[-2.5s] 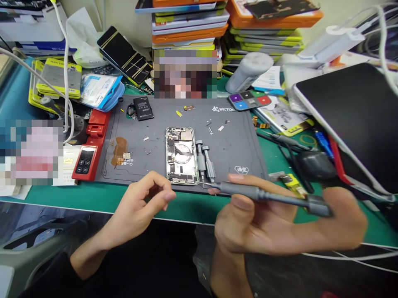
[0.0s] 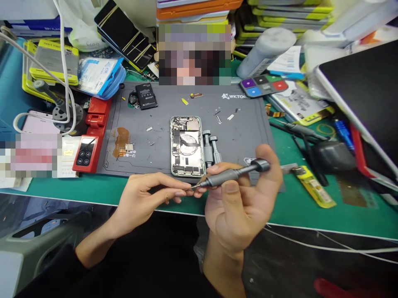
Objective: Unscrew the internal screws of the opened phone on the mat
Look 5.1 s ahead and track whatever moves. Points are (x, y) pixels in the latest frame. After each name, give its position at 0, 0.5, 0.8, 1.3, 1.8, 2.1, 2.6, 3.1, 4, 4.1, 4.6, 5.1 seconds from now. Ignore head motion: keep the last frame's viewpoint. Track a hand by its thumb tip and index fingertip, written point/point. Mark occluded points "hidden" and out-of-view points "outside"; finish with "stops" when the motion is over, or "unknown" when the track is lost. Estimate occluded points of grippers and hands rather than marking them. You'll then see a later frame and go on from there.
grey precision screwdriver with smooth grip: (233, 174) (257, 170) (228, 169) (219, 168) (219, 171) (220, 170) (217, 167) (252, 173) (228, 173) (231, 174) (229, 171) (225, 171)
left hand: (184, 190)/(191, 188) (164, 180)/(169, 184) (148, 169)/(152, 162) (147, 165)/(151, 160) (150, 163)/(149, 161) (148, 164)/(152, 160) (153, 162)/(152, 161) (161, 169)/(161, 182) (176, 179)/(182, 178) (176, 179)/(182, 179) (178, 183)/(183, 181) (178, 185)/(185, 185)
right hand: (222, 181)/(267, 147) (225, 176)/(326, 169) (204, 176)/(255, 165) (197, 175)/(241, 162) (209, 172)/(245, 165) (215, 173)/(251, 162) (204, 172)/(243, 161) (213, 177)/(302, 162) (209, 178)/(256, 155) (211, 178)/(259, 154) (214, 177)/(257, 151) (214, 178)/(254, 150)

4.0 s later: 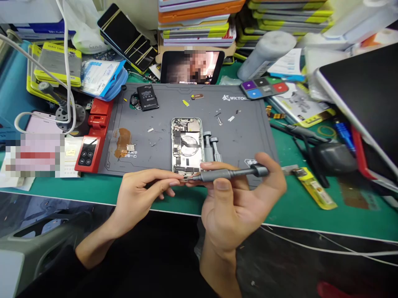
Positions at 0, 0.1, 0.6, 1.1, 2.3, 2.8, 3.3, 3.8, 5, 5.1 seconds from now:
grey precision screwdriver with smooth grip: (229, 174) (232, 175) (230, 172) (226, 172) (244, 171) (243, 170) (234, 168) (233, 175) (243, 167) (245, 166)
left hand: (177, 180)/(183, 178) (177, 180)/(183, 179) (179, 183)/(184, 182) (179, 185)/(186, 186) (183, 184)/(190, 192) (183, 187)/(191, 194) (184, 187)/(191, 194) (184, 188)/(192, 196) (133, 151)/(130, 145) (134, 153)/(131, 147)
right hand: (210, 179)/(257, 156) (212, 178)/(259, 156) (214, 178)/(257, 152) (215, 179)/(254, 151) (217, 175)/(287, 161) (217, 176)/(274, 159) (215, 174)/(263, 164) (227, 176)/(267, 165) (222, 174)/(283, 154) (223, 173)/(286, 149)

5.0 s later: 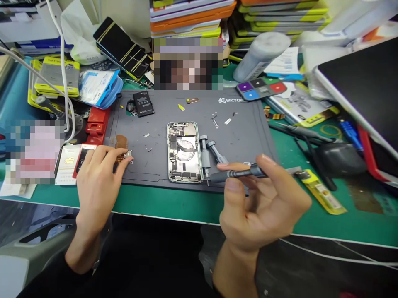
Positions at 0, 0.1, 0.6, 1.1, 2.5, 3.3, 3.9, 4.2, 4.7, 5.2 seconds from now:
grey precision screwdriver with smooth grip: (236, 174) (238, 173) (239, 171) (238, 170) (187, 178) (186, 178) (184, 177) (182, 178) (240, 185) (255, 147)
small silver phone component: (127, 155) (128, 155) (173, 165) (173, 163) hidden hidden hidden hidden hidden hidden
left hand: (130, 158)/(127, 152) (131, 159)/(128, 154) (178, 170)/(173, 163) (172, 178)/(176, 165) (171, 184)/(171, 165) (171, 182)/(173, 169) (171, 183)/(173, 170) (170, 182)/(173, 169) stops
right hand: (218, 180)/(272, 162) (219, 178)/(275, 157) (216, 177)/(275, 153) (214, 176)/(266, 152) (194, 170)/(180, 163) (195, 171)/(180, 165) (194, 170)/(179, 164) (192, 169)/(179, 164) (218, 167)/(228, 155) (245, 152)/(271, 121)

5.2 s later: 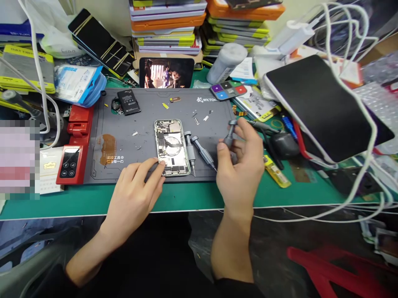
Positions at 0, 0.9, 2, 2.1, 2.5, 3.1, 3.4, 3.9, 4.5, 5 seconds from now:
grey precision screwdriver with smooth grip: (229, 139) (215, 161) (255, 147) (256, 147) (248, 148) (239, 146) (239, 146) (241, 146) (240, 146) (223, 153)
left hand: (159, 179)/(164, 163) (116, 155)/(115, 150) (113, 154)/(112, 156) (112, 154)/(112, 157) (121, 158)/(117, 168) (126, 163)/(126, 162) (125, 163)/(126, 164) (123, 163)/(121, 174) (138, 173)/(132, 175) (152, 173)/(155, 182)
right hand: (222, 144)/(240, 117) (203, 152)/(203, 144) (243, 152)/(258, 148) (242, 153)/(268, 137) (234, 153)/(264, 134) (230, 153)/(250, 136) (229, 152)/(248, 136) (230, 152)/(249, 137) (227, 153)/(246, 137) (225, 158)/(268, 128)

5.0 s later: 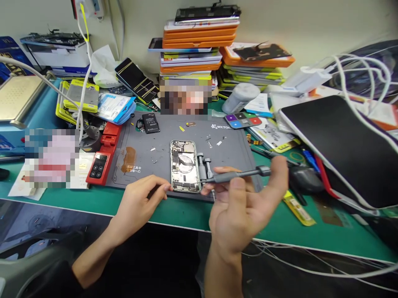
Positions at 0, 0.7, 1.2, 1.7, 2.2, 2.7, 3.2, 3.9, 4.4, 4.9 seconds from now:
grey precision screwdriver with smooth grip: (235, 175) (206, 180) (206, 182) (203, 180) (201, 178) (232, 165) (206, 168) stops
grey precision screwdriver with ribbed grip: (209, 168) (209, 168) (209, 168) (209, 168) (209, 168) (209, 168) (209, 168) (211, 169) (223, 176) (205, 181)
left hand: (167, 183)/(169, 192) (175, 195)/(174, 195) (174, 194)/(175, 194) (174, 194)/(176, 193) (173, 193)/(177, 192) (172, 190)/(175, 190) (170, 188)/(173, 190) (168, 186)/(170, 193) (173, 192)/(174, 194) (175, 193)/(176, 192)
right hand: (236, 179)/(279, 157) (208, 188)/(236, 164) (200, 189)/(237, 165) (199, 189)/(230, 163) (198, 189)/(227, 164) (226, 167)/(238, 152) (210, 171)/(213, 170) (215, 171)/(219, 172) (224, 174)/(245, 157) (206, 187)/(224, 169)

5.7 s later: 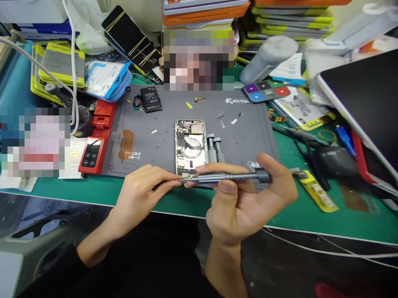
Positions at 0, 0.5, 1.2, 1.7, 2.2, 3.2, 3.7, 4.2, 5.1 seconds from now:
grey precision screwdriver with ribbed grip: (227, 177) (224, 177) (222, 177) (212, 177) (232, 182) (196, 149) (193, 154) (191, 153) (200, 162)
left hand: (179, 183)/(180, 182) (178, 183)/(179, 182) (178, 183)/(178, 182) (178, 183)/(178, 183) (186, 193)/(183, 172) (171, 175)/(171, 182) (164, 170)/(170, 173) (165, 171)/(170, 175) (167, 174)/(171, 179)
right hand: (220, 180)/(250, 157) (219, 181)/(257, 158) (205, 183)/(249, 161) (201, 183)/(233, 160) (224, 182)/(276, 159) (195, 164)/(227, 139) (195, 168)/(224, 151) (202, 165)/(227, 149) (204, 167)/(225, 153)

